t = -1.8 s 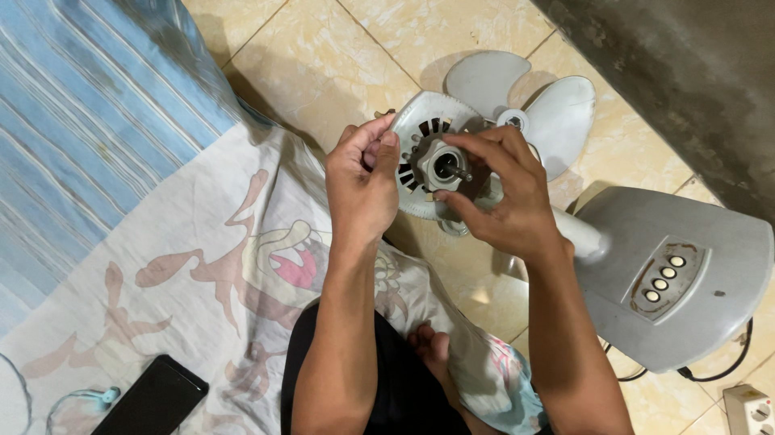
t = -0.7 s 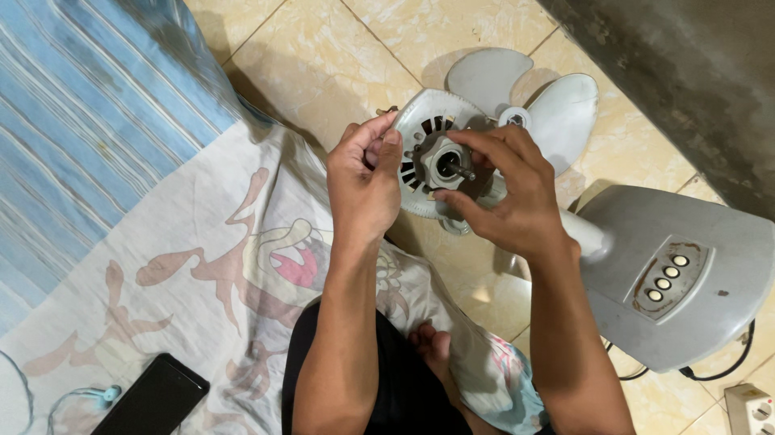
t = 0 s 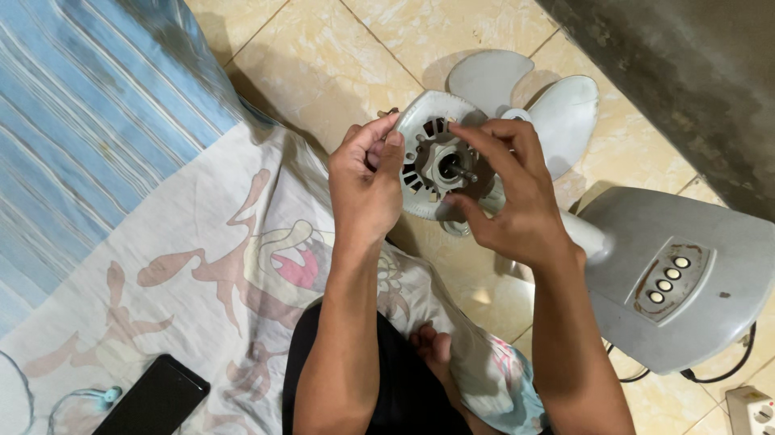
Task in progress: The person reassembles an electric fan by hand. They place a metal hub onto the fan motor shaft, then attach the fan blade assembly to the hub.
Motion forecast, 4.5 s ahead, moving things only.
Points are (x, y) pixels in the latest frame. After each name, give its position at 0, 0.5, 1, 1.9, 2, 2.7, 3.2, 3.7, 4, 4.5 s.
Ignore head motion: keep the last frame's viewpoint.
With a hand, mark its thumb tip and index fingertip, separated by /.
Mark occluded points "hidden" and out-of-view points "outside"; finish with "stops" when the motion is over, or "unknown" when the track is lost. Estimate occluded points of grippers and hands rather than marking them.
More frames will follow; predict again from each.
right hand: (449, 206)/(454, 131) (435, 197)/(469, 139) (447, 205)/(458, 122) (430, 206)/(478, 127) (439, 209)/(467, 123) (425, 196)/(468, 145) (439, 213)/(454, 136) (430, 198)/(465, 141) (423, 203)/(471, 141) (452, 204)/(446, 139)

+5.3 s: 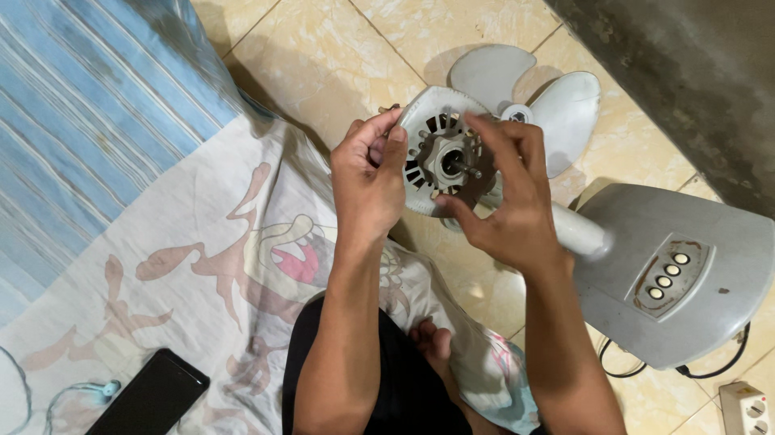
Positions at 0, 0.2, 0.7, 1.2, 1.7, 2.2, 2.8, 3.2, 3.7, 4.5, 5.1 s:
right hand: (435, 205)/(471, 119) (448, 199)/(451, 133) (427, 190)/(475, 139) (447, 201)/(452, 127) (424, 190)/(472, 138) (438, 203)/(455, 124) (423, 192)/(473, 141) (444, 203)/(457, 127) (430, 192)/(473, 136) (438, 193)/(454, 132) (424, 202)/(471, 119)

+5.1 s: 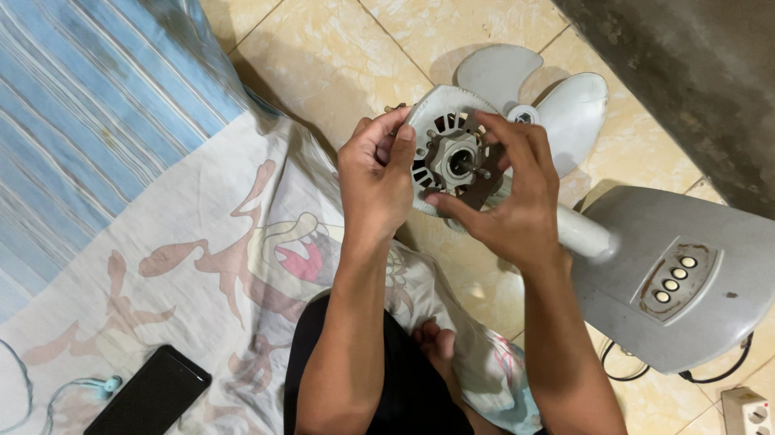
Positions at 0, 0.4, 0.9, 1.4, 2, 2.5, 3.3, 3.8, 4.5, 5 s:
right hand: (431, 202)/(481, 119) (451, 196)/(465, 134) (432, 203)/(485, 120) (443, 191)/(469, 131) (438, 198)/(481, 115) (444, 191)/(467, 131) (463, 196)/(455, 132) (435, 187)/(481, 137) (447, 195)/(466, 131) (431, 187)/(480, 133)

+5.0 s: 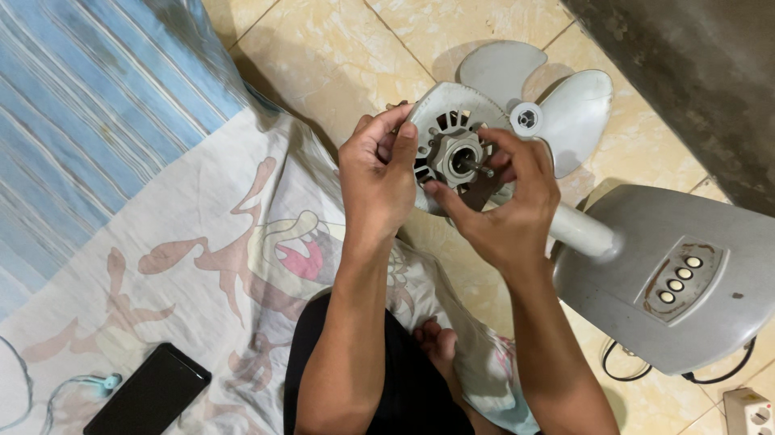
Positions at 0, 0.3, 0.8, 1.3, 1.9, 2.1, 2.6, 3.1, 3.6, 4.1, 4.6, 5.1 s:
right hand: (433, 185)/(484, 132) (443, 205)/(465, 127) (440, 182)/(479, 135) (431, 183)/(491, 115) (442, 188)/(466, 126) (431, 178)/(474, 129) (429, 193)/(481, 114) (451, 195)/(455, 130) (433, 179)/(477, 132) (442, 202)/(471, 117) (446, 189)/(465, 130) (426, 188)/(476, 130)

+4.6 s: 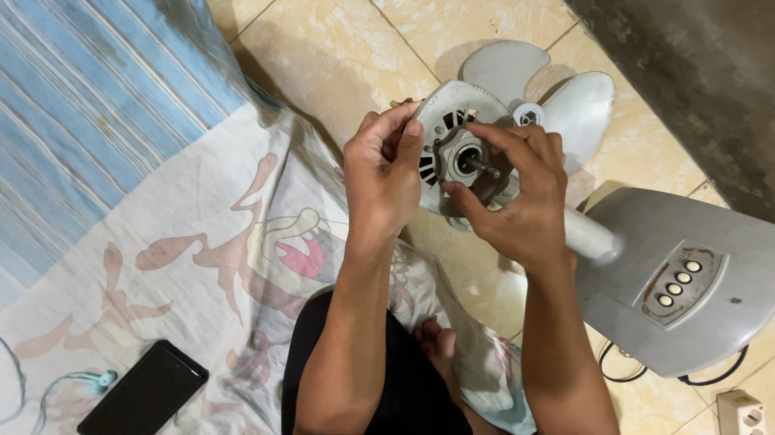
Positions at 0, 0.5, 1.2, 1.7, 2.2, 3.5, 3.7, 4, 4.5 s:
right hand: (451, 190)/(473, 131) (431, 189)/(483, 132) (439, 190)/(473, 130) (429, 189)/(486, 130) (464, 199)/(464, 130) (447, 193)/(470, 130) (438, 183)/(479, 134) (431, 185)/(487, 132) (457, 205)/(466, 127)

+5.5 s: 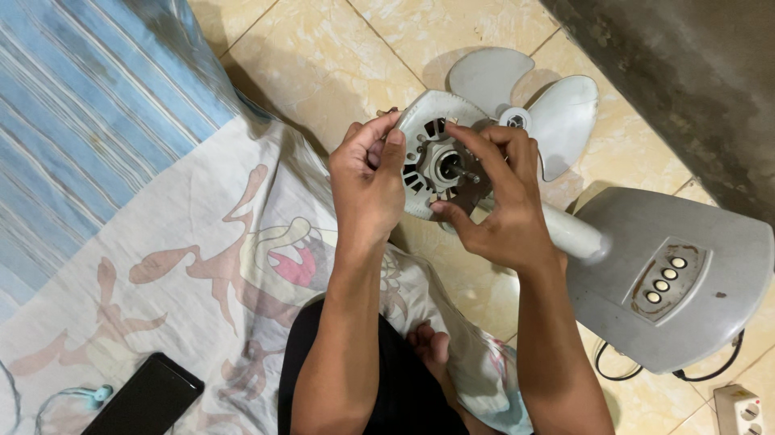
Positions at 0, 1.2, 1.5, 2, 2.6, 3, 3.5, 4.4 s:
right hand: (428, 213)/(451, 133) (447, 201)/(457, 131) (444, 198)/(449, 136) (425, 195)/(463, 139) (445, 197)/(449, 135) (425, 188)/(462, 138) (449, 198)/(449, 129) (433, 193)/(453, 133)

